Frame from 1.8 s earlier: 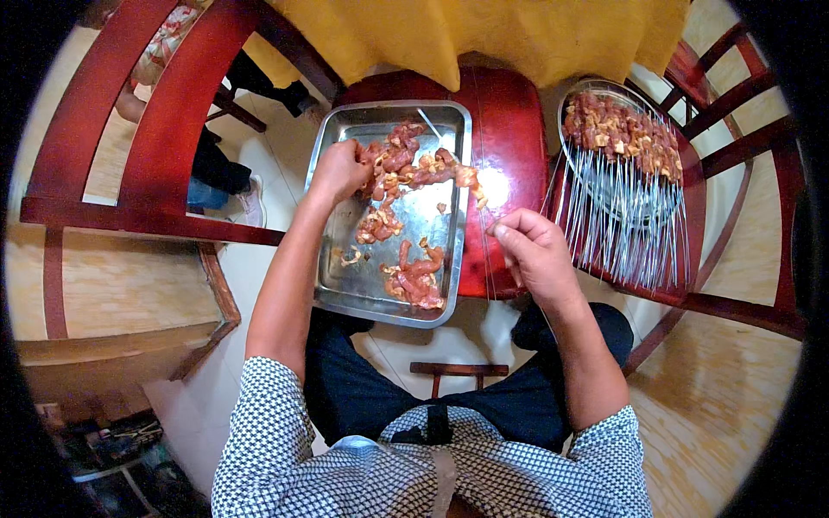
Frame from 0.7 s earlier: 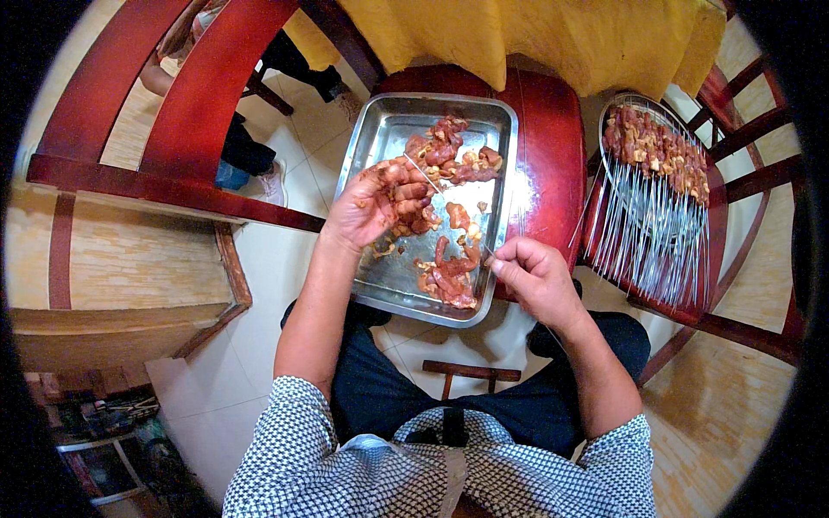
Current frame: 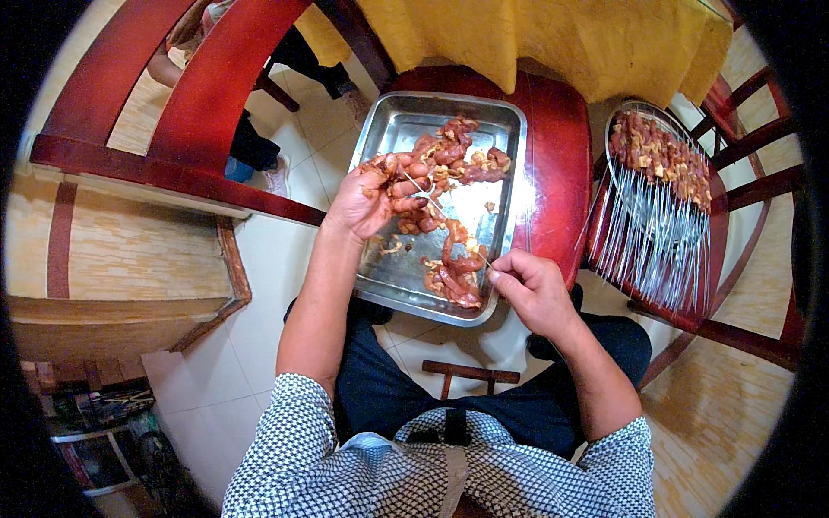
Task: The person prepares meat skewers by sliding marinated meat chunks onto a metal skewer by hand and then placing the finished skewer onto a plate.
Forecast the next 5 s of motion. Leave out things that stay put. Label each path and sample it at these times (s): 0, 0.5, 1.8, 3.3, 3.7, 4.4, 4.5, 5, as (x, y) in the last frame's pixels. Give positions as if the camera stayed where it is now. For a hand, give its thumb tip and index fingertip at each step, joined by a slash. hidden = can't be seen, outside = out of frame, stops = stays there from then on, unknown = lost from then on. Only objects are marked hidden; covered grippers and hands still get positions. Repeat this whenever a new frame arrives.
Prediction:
metal skewer with meat: (471, 246) (471, 247) (466, 243) (468, 241) (469, 241) (467, 237) (464, 235) (459, 232)
right hand: (495, 277)/(495, 278) (495, 274)/(496, 277) (482, 269)/(484, 270) (485, 269)/(485, 271) (487, 269)/(488, 271) (484, 263)/(484, 263) (480, 263)/(482, 263) (475, 255)/(478, 257)

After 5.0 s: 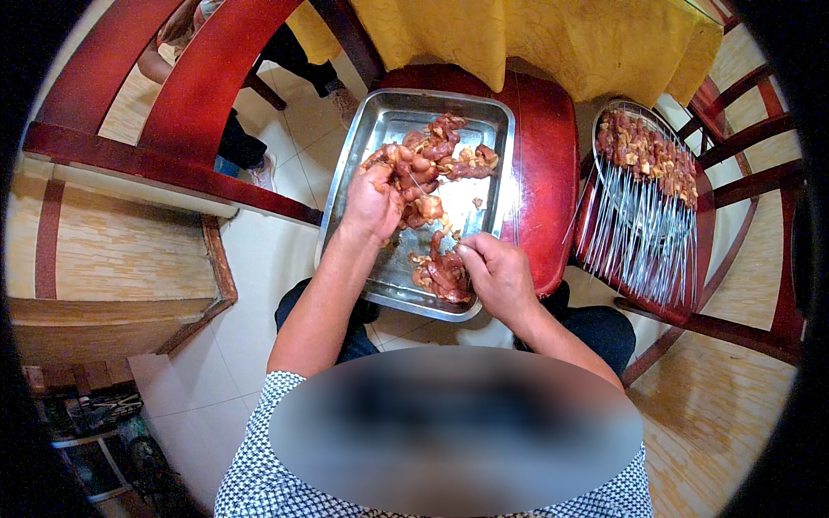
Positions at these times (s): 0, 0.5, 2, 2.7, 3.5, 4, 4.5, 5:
marinated meat strip: (387, 158) (406, 164) (417, 186) (397, 179) (386, 177) (404, 185) (408, 188) (431, 187)
left hand: (386, 150)/(403, 157) (402, 146)/(431, 150) (417, 170)/(432, 175) (378, 156)/(399, 154) (375, 151)/(388, 155) (404, 164)/(413, 162) (403, 159)/(416, 154) (445, 198)/(450, 194)
right hand: (463, 250)/(467, 252) (459, 236)/(461, 237) (461, 233)/(461, 236) (458, 239)/(456, 243) (455, 244)/(456, 246) (460, 239)/(460, 242) (460, 238)/(460, 241) (463, 229)/(465, 231)

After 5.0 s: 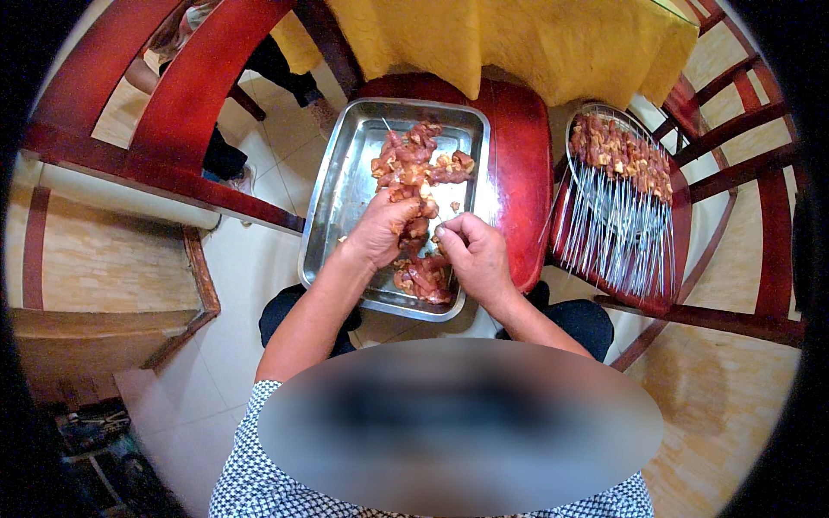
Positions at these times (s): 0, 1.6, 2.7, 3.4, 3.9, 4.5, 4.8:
metal skewer with meat: (430, 218) (645, 233) (663, 209) (658, 221) hidden hidden hidden
marinated meat strip: (409, 192) (649, 198) hidden hidden hidden hidden hidden
left hand: (423, 202)/(428, 198) (384, 181)/(393, 183) (383, 190)/(394, 187) (374, 191)/(386, 185) (367, 185)/(374, 182) (372, 185)/(376, 183) (362, 188)/(369, 183)
right hand: (441, 232)/(443, 234) (645, 247)/(643, 246) (663, 217)/(663, 220) (655, 224)/(661, 220) unknown

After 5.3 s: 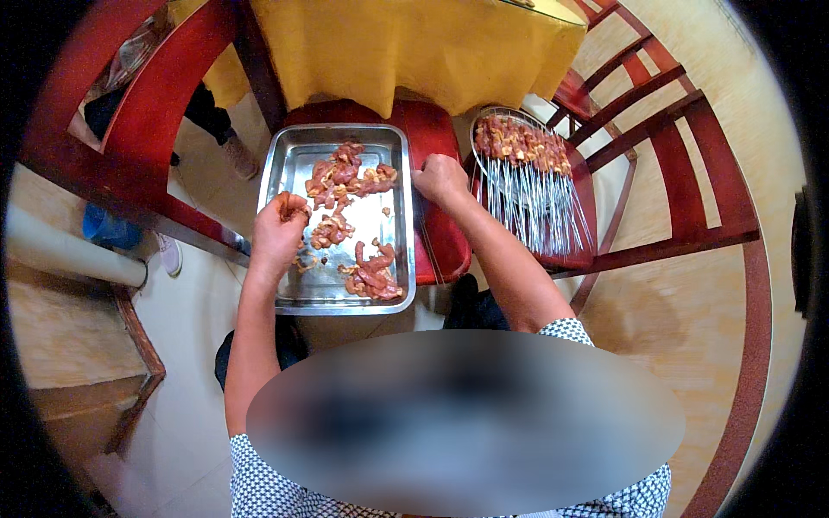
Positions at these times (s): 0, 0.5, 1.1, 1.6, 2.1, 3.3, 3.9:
thin metal skewer: hidden (424, 190) (448, 194) (488, 226) hidden (453, 154) (453, 175)
left hand: (302, 208)/(306, 205) (300, 214)/(298, 209) (305, 208)/(309, 204) (325, 196)/(325, 193) (310, 211)/(307, 208) (338, 189)/(337, 175) (307, 197)/(305, 190)
right hand: (419, 174)/(429, 175) (420, 176)/(426, 175) (447, 193)/(439, 188) (513, 248)/(485, 233) (589, 248)/(578, 269) (453, 157)/(438, 168) (452, 179)/(440, 189)

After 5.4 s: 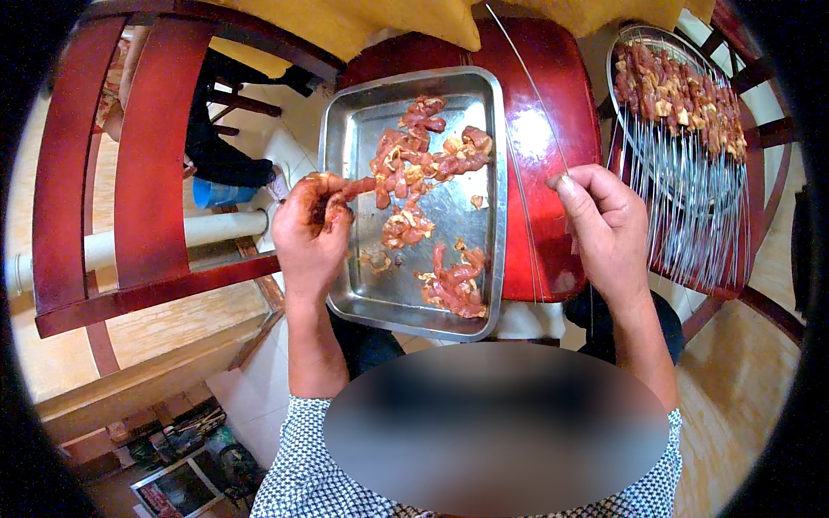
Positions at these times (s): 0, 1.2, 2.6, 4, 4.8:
thin metal skewer: (566, 170) (557, 172) (563, 153) stops
left hand: (340, 202)/(344, 194) (413, 267)/(415, 234) (439, 224)/(441, 215) (447, 131)/(449, 119) (429, 185)/(425, 164)
right hand: (562, 184)/(558, 191) (553, 187)/(550, 196) (562, 168)/(557, 173) (568, 158)/(563, 161) (564, 161)/(558, 164)

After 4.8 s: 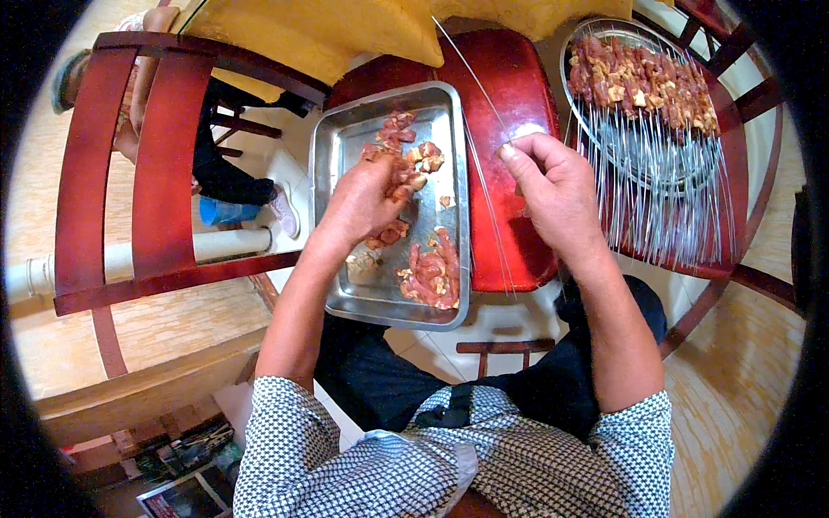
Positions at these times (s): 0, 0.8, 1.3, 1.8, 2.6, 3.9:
thin metal skewer: (509, 141) (510, 143) (509, 144) (503, 150) (417, 239) (411, 241)
fatty marinated meat chunk: hidden (367, 189) (358, 195) (351, 196) (327, 194) (330, 201)
left hand: (403, 190)/(399, 172) (375, 199)/(367, 192) (357, 203)/(357, 192) (351, 201)/(354, 201) (322, 190)/(339, 180) (317, 193)/(352, 173)
right hand: (508, 153)/(507, 157) (507, 155)/(508, 160) (506, 155)/(507, 160) (503, 161)/(500, 167) (438, 264)/(434, 253) (424, 253)/(416, 247)

